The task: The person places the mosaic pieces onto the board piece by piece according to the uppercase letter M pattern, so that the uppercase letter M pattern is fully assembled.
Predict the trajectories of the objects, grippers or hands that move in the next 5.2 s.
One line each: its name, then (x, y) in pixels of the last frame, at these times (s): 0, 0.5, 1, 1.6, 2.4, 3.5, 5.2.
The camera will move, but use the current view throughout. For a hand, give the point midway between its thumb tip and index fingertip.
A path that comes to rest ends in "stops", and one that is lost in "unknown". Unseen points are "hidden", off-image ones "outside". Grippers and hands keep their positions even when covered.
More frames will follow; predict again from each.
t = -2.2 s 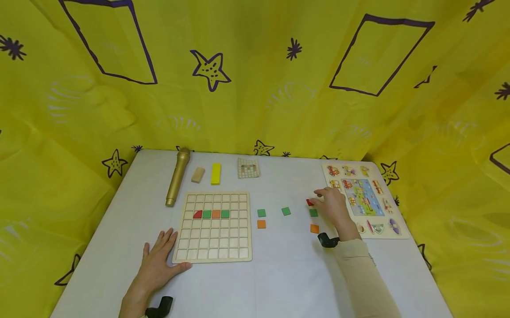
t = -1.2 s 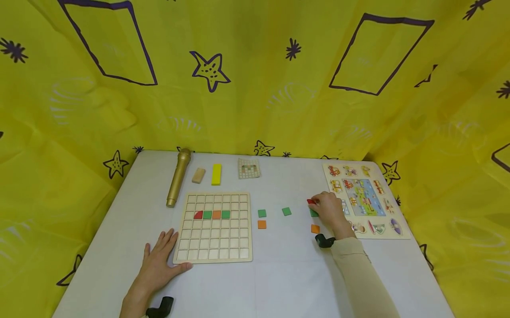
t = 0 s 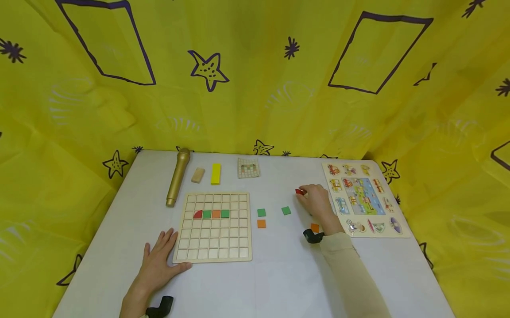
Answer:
red quarter-circle tile: (300, 192) (280, 190) (258, 196) (238, 209) (235, 212) stops
right hand: (301, 192) (281, 192) (258, 199) (240, 212) (236, 214) (249, 210) (265, 212)

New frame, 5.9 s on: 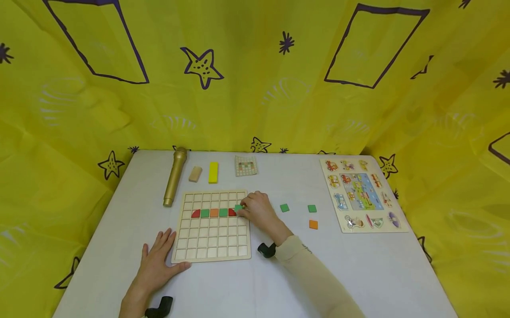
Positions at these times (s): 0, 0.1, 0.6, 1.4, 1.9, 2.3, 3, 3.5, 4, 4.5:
green square tile: (238, 208) (233, 209) (209, 219) (195, 221) stops
right hand: (243, 210) (237, 211) (213, 222) (199, 226) (200, 226) (199, 225) (201, 224) (240, 205) (283, 200) (287, 208)

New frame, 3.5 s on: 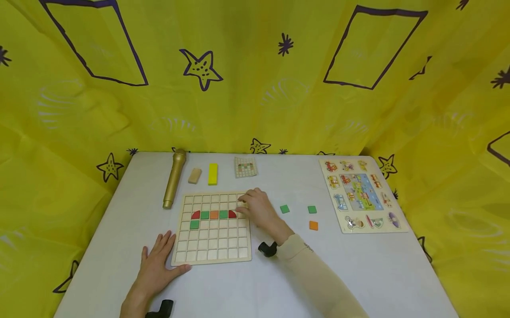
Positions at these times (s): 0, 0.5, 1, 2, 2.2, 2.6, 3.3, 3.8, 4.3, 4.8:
green square tile: (284, 208) (284, 208) (284, 208) (283, 206) (279, 206) (266, 205) (237, 207) (221, 217) (214, 223) (213, 223)
right hand: (240, 206) (283, 201) (287, 209) (287, 208) (282, 208) (269, 207) (240, 210) (223, 219) (217, 225) (217, 225)

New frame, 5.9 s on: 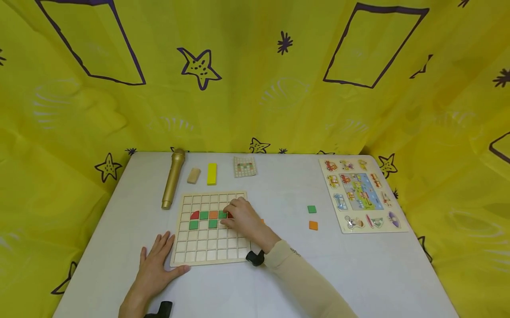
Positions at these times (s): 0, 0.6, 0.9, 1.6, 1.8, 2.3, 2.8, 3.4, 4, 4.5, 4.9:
green square tile: (312, 209) (312, 209) (312, 209) (312, 208) (312, 208) (312, 208) (303, 201) (261, 196) (236, 212) (232, 220) (232, 220)
right hand: (226, 219) (266, 208) (286, 204) (315, 208) (315, 209) (315, 210) (306, 202) (264, 200) (238, 214) (234, 223) (234, 223)

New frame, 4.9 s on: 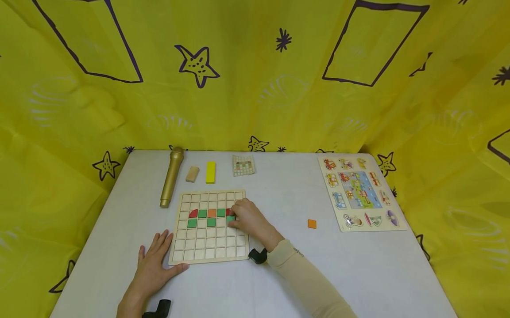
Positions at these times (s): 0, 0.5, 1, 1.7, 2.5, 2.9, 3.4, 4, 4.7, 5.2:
orange square tile: (258, 222) (258, 222) (258, 222) (258, 222) (258, 222) (258, 220) (258, 219) (241, 215) (201, 228) (191, 233)
right hand: (232, 222) (233, 220) (247, 211) (238, 219) (259, 218) (262, 223) (261, 221) (244, 216) (205, 231) (194, 235)

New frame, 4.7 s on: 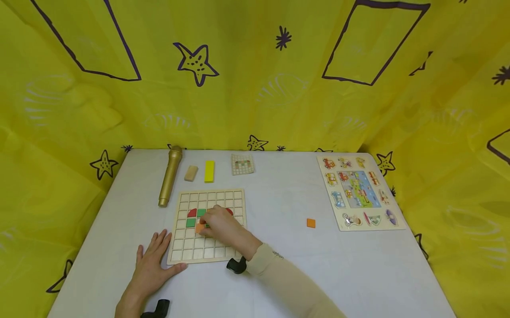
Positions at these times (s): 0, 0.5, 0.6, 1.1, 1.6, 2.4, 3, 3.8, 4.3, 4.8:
orange square tile: (200, 228) (189, 233) stops
right hand: (203, 231) (193, 234) (193, 235) (193, 236) (193, 235) (204, 229) (253, 213) (310, 219) (314, 224) (307, 221)

